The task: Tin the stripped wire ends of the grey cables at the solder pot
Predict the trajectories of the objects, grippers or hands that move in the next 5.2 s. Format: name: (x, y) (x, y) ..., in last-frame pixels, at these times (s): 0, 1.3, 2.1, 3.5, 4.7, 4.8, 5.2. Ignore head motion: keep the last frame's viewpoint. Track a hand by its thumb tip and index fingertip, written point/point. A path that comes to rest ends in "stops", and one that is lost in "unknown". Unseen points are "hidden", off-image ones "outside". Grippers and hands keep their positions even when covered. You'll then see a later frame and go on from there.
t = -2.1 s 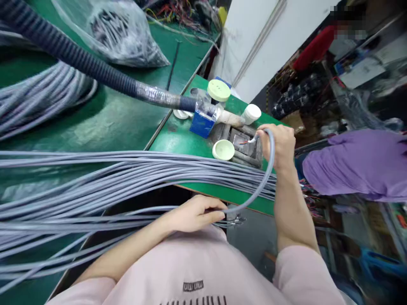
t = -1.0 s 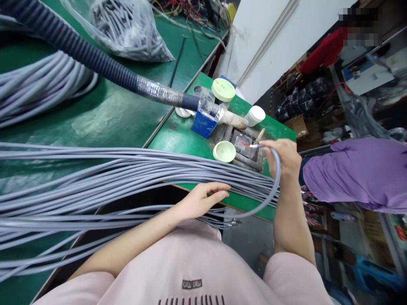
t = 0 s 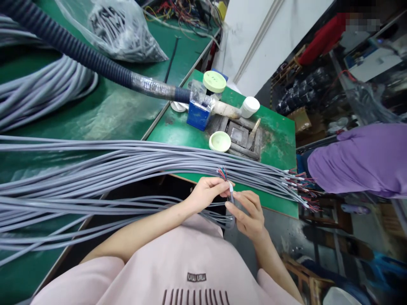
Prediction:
grey cable with stripped wire ends: hidden hidden (235, 187) (232, 199) stops
left hand: (233, 183)/(230, 195) (228, 191)/(231, 181) (237, 185)/(232, 186) (242, 191)/(239, 193) (228, 185)/(226, 182) stops
right hand: (238, 208)/(224, 207) (236, 227)/(231, 218) (249, 195)/(238, 191) (232, 205)/(227, 210) (231, 203)/(224, 204) stops

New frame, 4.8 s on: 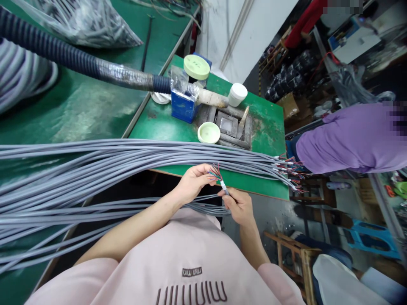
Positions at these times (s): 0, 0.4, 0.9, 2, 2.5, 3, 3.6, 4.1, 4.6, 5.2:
grey cable with stripped wire ends: (226, 191) (226, 192) (225, 193) (228, 193) (230, 193) (240, 186) (240, 179) (242, 175) (251, 169) (250, 168)
left hand: (219, 178)/(216, 176) (220, 177)/(217, 177) (219, 178)/(216, 178) (230, 182)/(228, 182) (229, 180)/(226, 182) (218, 172)/(217, 172) (205, 170)/(210, 168) stops
right hand: (223, 194)/(216, 196) (222, 194)/(216, 195) (222, 197)/(215, 196) (229, 183)/(227, 181) (231, 179)/(229, 182) (229, 149)/(229, 155) (212, 132)/(213, 137) (218, 128)/(217, 131) (235, 122)/(234, 123) (234, 121)/(234, 122)

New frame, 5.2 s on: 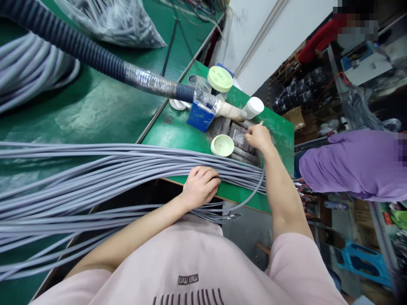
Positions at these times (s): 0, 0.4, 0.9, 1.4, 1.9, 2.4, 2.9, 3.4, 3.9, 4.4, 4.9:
grey cable with stripped wire ends: (259, 185) (259, 186) (252, 190) (258, 180) (255, 179) (256, 179) (256, 208) (236, 182) (237, 189) (232, 208) (231, 201)
left hand: (217, 184)/(220, 182) (217, 184)/(220, 182) (217, 184)/(220, 183) (217, 184)/(220, 183) (217, 184)/(221, 182) (217, 184)/(221, 182) (225, 183)/(226, 177) (230, 179)/(226, 176) (237, 191)/(238, 185) (232, 200)/(232, 196) (229, 205)/(228, 201)
right hand: (248, 135)/(247, 136) (236, 140)/(236, 145) (226, 143)/(227, 145) (252, 137)/(252, 139) (248, 135)/(248, 137) (249, 135)/(249, 137) (242, 171)/(239, 175) (237, 188)/(230, 184) (240, 192)/(235, 173) (234, 192)/(232, 192) (245, 186)/(238, 189)

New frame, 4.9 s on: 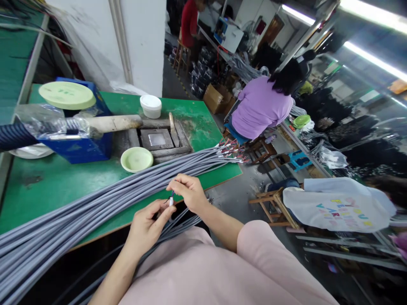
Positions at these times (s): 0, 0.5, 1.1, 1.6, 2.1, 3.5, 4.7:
grey cable with stripped wire ends: (169, 206) (167, 218) (162, 222) (157, 228) (194, 159) (177, 163) (188, 151)
left hand: (172, 209)/(173, 206) (169, 208)/(175, 209) (159, 210)/(168, 209) (144, 204)/(152, 209) (146, 208)/(150, 203) stops
right hand: (167, 184)/(165, 192) (177, 187)/(174, 186) (163, 189)/(163, 192) (161, 219)/(143, 229) (156, 138)/(149, 136) (130, 145)/(129, 146) (154, 122)/(153, 124)

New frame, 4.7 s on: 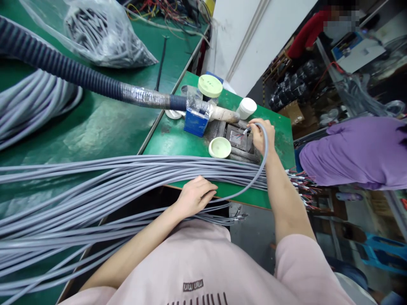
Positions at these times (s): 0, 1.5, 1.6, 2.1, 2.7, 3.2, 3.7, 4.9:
grey cable with stripped wire ends: (263, 163) (216, 212) (216, 213) (216, 215) (214, 217) (218, 224) (218, 221) (218, 219)
left hand: (215, 192)/(218, 190) (223, 197)/(222, 208) (224, 199)/(224, 208) (225, 201)/(228, 208) (221, 199)/(222, 214) (226, 198)/(232, 209) (220, 193)/(216, 200) (221, 188)/(214, 192)
right hand: (250, 124)/(248, 125) (215, 228)/(209, 236) (215, 230)/(209, 237) (215, 230)/(208, 237) (227, 218)/(223, 218) (217, 220)/(214, 231) (216, 216)/(212, 224) (215, 217)/(211, 224)

